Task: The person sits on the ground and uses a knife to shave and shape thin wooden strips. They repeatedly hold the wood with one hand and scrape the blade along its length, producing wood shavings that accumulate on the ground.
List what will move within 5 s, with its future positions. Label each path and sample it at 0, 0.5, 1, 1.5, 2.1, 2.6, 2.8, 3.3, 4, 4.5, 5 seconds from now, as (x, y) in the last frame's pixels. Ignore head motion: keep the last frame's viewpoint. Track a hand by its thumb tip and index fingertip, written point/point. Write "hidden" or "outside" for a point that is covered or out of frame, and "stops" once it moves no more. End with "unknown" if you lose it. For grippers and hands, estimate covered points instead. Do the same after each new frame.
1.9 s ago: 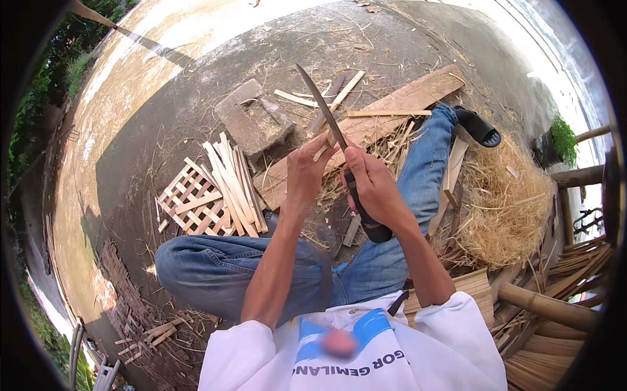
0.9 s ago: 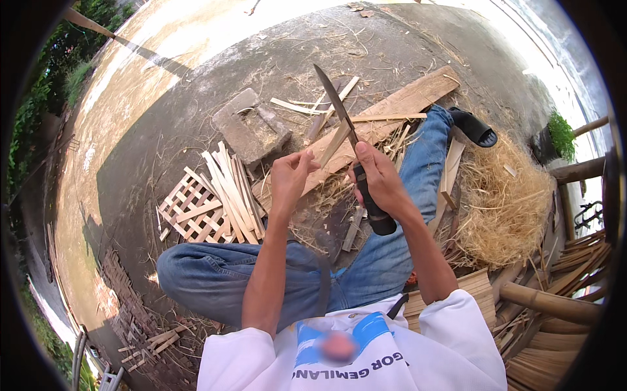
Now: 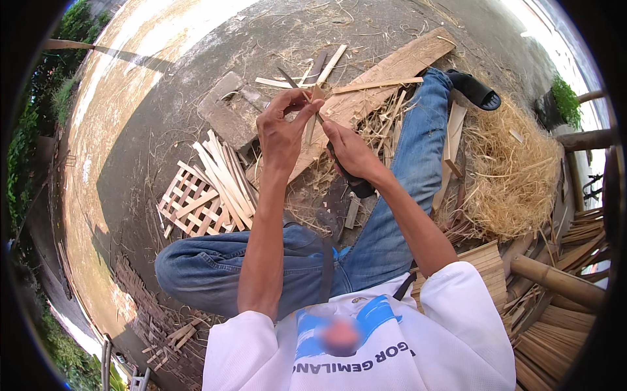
black-handled knife: (324, 127) (313, 128) (319, 127) (315, 138) (319, 147) (320, 144) (320, 147) (343, 177) (333, 168) (318, 151) (317, 157)
thin bamboo strip: (313, 114) (305, 113) (305, 102) (308, 108) (309, 112) (310, 94) (309, 98) (290, 107) (289, 97) (296, 118) (306, 124)
left hand: (319, 104)/(311, 96) (306, 97)/(298, 91) (315, 78)/(305, 77) (316, 94)/(310, 88) (313, 101)/(307, 92) (318, 94)/(310, 91) (320, 97)/(310, 94) (295, 85)/(288, 82) (288, 85)/(290, 84) (292, 110)/(286, 107) (303, 104)/(300, 116)
right hand: (326, 124)/(319, 120) (315, 137)/(314, 139) (324, 146)/(337, 138) (316, 157)/(327, 160) (320, 165)/(329, 173) (319, 160)/(331, 163) (321, 161)/(333, 164) (352, 201)/(366, 208) (337, 195)/(345, 200) (318, 168)/(330, 168) (316, 168)/(328, 168)

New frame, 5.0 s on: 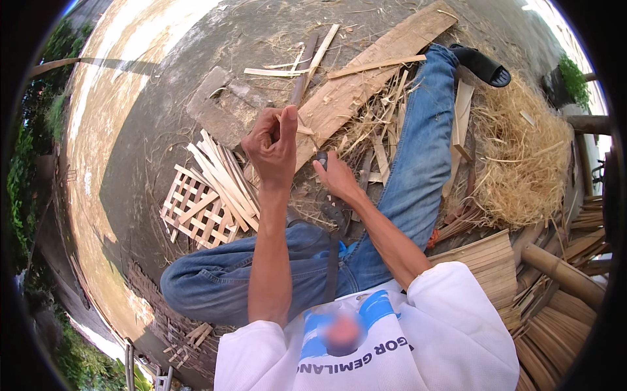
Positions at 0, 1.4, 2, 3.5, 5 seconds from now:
black-handled knife: (317, 150) (330, 165) (335, 179) (327, 180) (309, 164)
thin bamboo strip: (299, 127) (304, 126) (303, 127) (256, 141) (259, 139)
left hand: (293, 105)/(291, 118) (275, 101)/(290, 120) (259, 108)/(277, 124) (203, 137)/(229, 138) (213, 130)/(236, 137)
right hand: (317, 162)/(331, 160) (324, 170)/(338, 169) (328, 177)/(341, 179) (320, 181)/(329, 187) (322, 181)/(333, 184)

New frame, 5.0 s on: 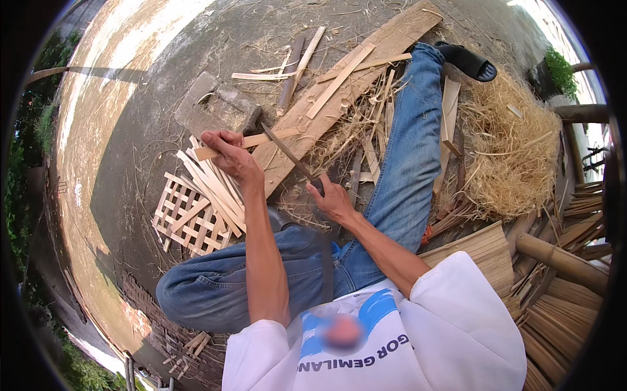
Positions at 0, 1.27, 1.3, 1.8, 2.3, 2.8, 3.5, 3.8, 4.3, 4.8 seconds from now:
black-handled knife: (300, 166) (281, 174) (287, 171) (306, 167) (320, 141) (345, 109) (370, 97) (324, 148) (350, 118) (363, 107)
thin bamboo strip: (249, 142) (253, 143) (255, 142) (253, 136) (250, 75) (312, 142) (308, 149) (289, 144) (288, 163) (236, 119)
left hand: (203, 134)/(226, 141) (200, 139)/(224, 145) (201, 138)/(225, 145) (210, 121)/(230, 130) (273, 116)/(278, 112) (313, 192)/(316, 186) (301, 217)/(310, 207) (293, 196)/(295, 194) (292, 216)/(295, 219) (267, 182)/(268, 176)
right hand: (313, 182)/(324, 185) (293, 194)/(304, 198) (298, 190)/(309, 196) (313, 181)/(323, 188) (319, 169)/(326, 167) (354, 128)/(361, 129) (366, 118)/(372, 126) (343, 167)/(353, 165) (358, 144)/(366, 144) (356, 128)/(368, 137)

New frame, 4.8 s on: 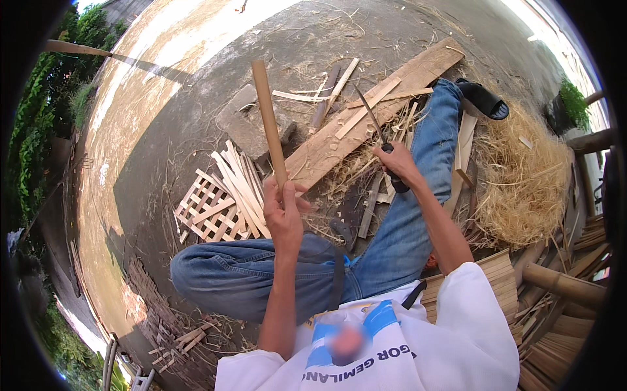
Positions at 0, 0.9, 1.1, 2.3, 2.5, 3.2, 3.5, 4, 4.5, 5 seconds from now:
black-handled knife: (380, 133) (287, 184) (295, 181) (371, 160) (384, 167) (365, 159) (331, 184) (296, 182) (311, 182) (323, 177)
thin bamboo strip: (270, 127) (270, 147) (262, 152) hidden hidden hidden hidden hidden hidden hidden
thin pale bamboo strip: (367, 108) (367, 108) (367, 108) (367, 108) (362, 104) (275, 120) (266, 143) (258, 146) (260, 146) (264, 145)
left hand: (290, 184)/(292, 180) (245, 145)/(245, 139) (238, 150)/(240, 144) (280, 142)/(273, 142) (335, 137)/(328, 132) (224, 134)/(226, 139) (230, 149)/(225, 145) (226, 155)/(222, 150) (230, 151)/(225, 147) (244, 149)/(239, 143)
right hand: (373, 151)/(383, 160) (299, 195)/(304, 199) (306, 194)/(311, 198) (356, 171)/(355, 181) (376, 176)/(375, 182) (353, 180)/(356, 182) (325, 191)/(330, 199) (301, 200)/(306, 203) (315, 195)/(321, 202) (321, 189)/(321, 198)

